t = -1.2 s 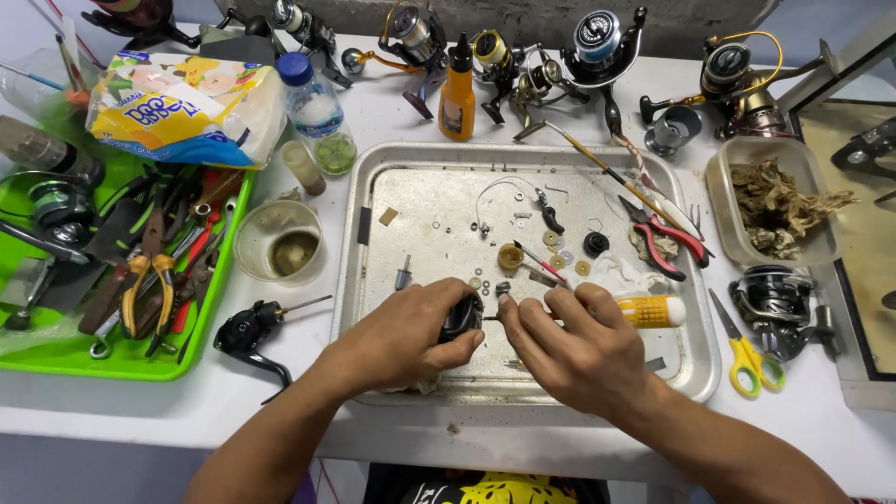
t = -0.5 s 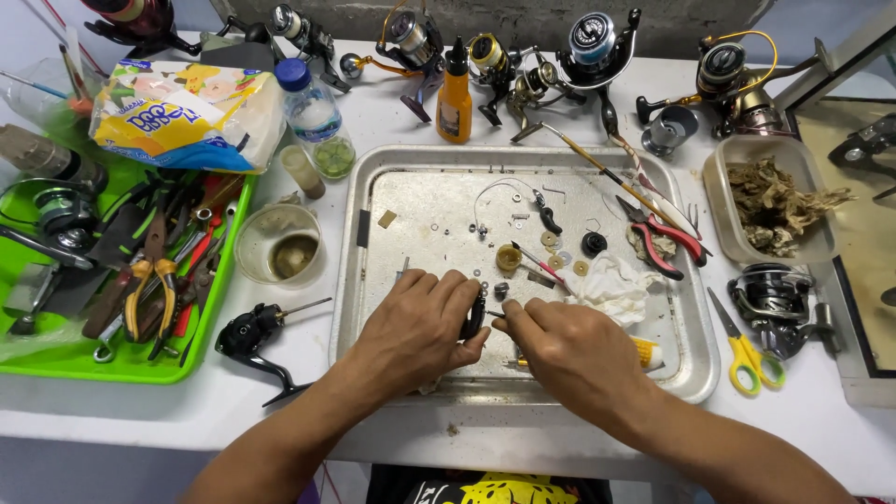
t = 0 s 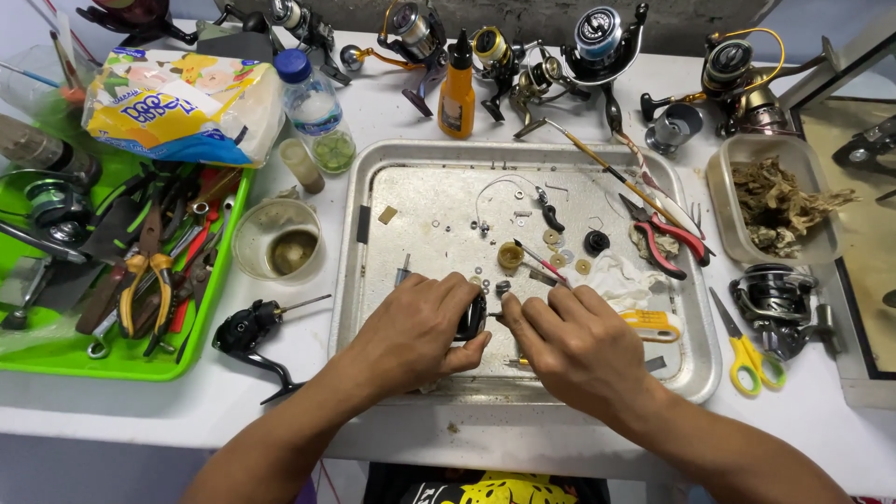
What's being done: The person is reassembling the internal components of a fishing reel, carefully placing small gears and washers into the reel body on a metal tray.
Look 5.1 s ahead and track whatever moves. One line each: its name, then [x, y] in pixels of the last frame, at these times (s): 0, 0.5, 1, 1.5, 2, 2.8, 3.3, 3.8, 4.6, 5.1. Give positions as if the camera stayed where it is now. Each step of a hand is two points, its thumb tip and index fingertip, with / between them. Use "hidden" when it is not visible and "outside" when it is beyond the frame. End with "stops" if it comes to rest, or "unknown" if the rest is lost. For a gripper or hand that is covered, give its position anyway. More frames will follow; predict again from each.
black fishing reel rotor: [468, 316] [478, 327] [474, 322] [482, 330] [481, 321] [449, 306] [445, 294] [457, 304] stops
yellow screwdriver with orange shaft: [591, 323] [598, 344] [603, 331] [594, 347] [590, 345] [523, 473] [574, 301] [576, 327] stops
left hand: [488, 336]/[478, 295] [493, 340]/[485, 302] [490, 342]/[487, 305] [494, 337]/[484, 309] [496, 329]/[495, 294] [463, 322]/[480, 295] [470, 313]/[467, 286] [480, 316]/[470, 279] stops
right hand: [515, 307]/[510, 296] [509, 339]/[537, 338] [527, 316]/[521, 308] [507, 341]/[529, 344] [507, 332]/[508, 344] [527, 483]/[487, 422] [588, 337]/[568, 287] [590, 349]/[565, 308] stops

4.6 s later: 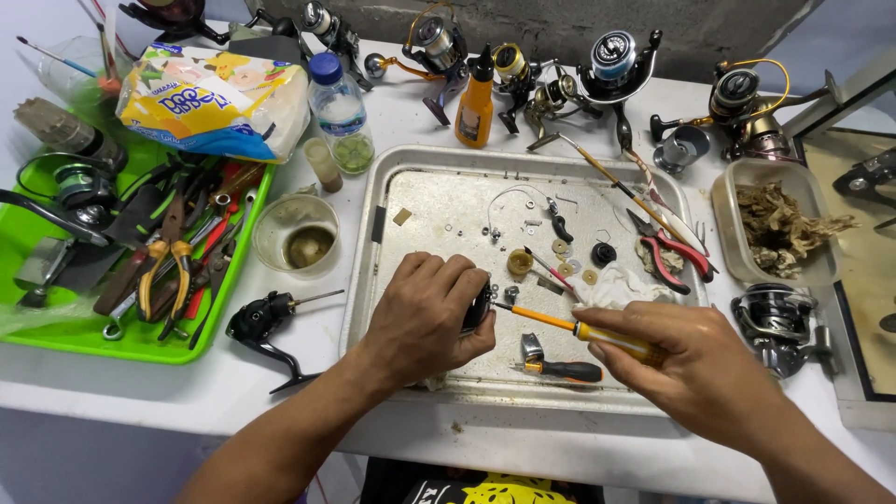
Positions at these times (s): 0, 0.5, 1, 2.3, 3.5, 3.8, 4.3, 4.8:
black fishing reel rotor: [473, 305] [473, 306] [478, 310] [473, 309] [497, 321] [492, 317] [484, 309] [476, 310]
yellow screwdriver with orange shaft: [585, 332] [586, 332] [587, 330] [588, 328] [544, 319] [547, 321] [690, 334] [730, 324]
left hand: [489, 312]/[482, 283] [491, 315]/[482, 284] [495, 320]/[486, 289] [489, 323]/[482, 293] [516, 339]/[507, 301] [513, 335]/[499, 298] [505, 329]/[495, 297] [499, 329]/[495, 297]
right hand: [599, 353]/[577, 315] [599, 351]/[578, 314] [600, 352]/[578, 313] [607, 333]/[580, 319] [528, 324]/[522, 322] [531, 332]/[527, 316] [666, 339]/[667, 328] [700, 328]/[704, 321]

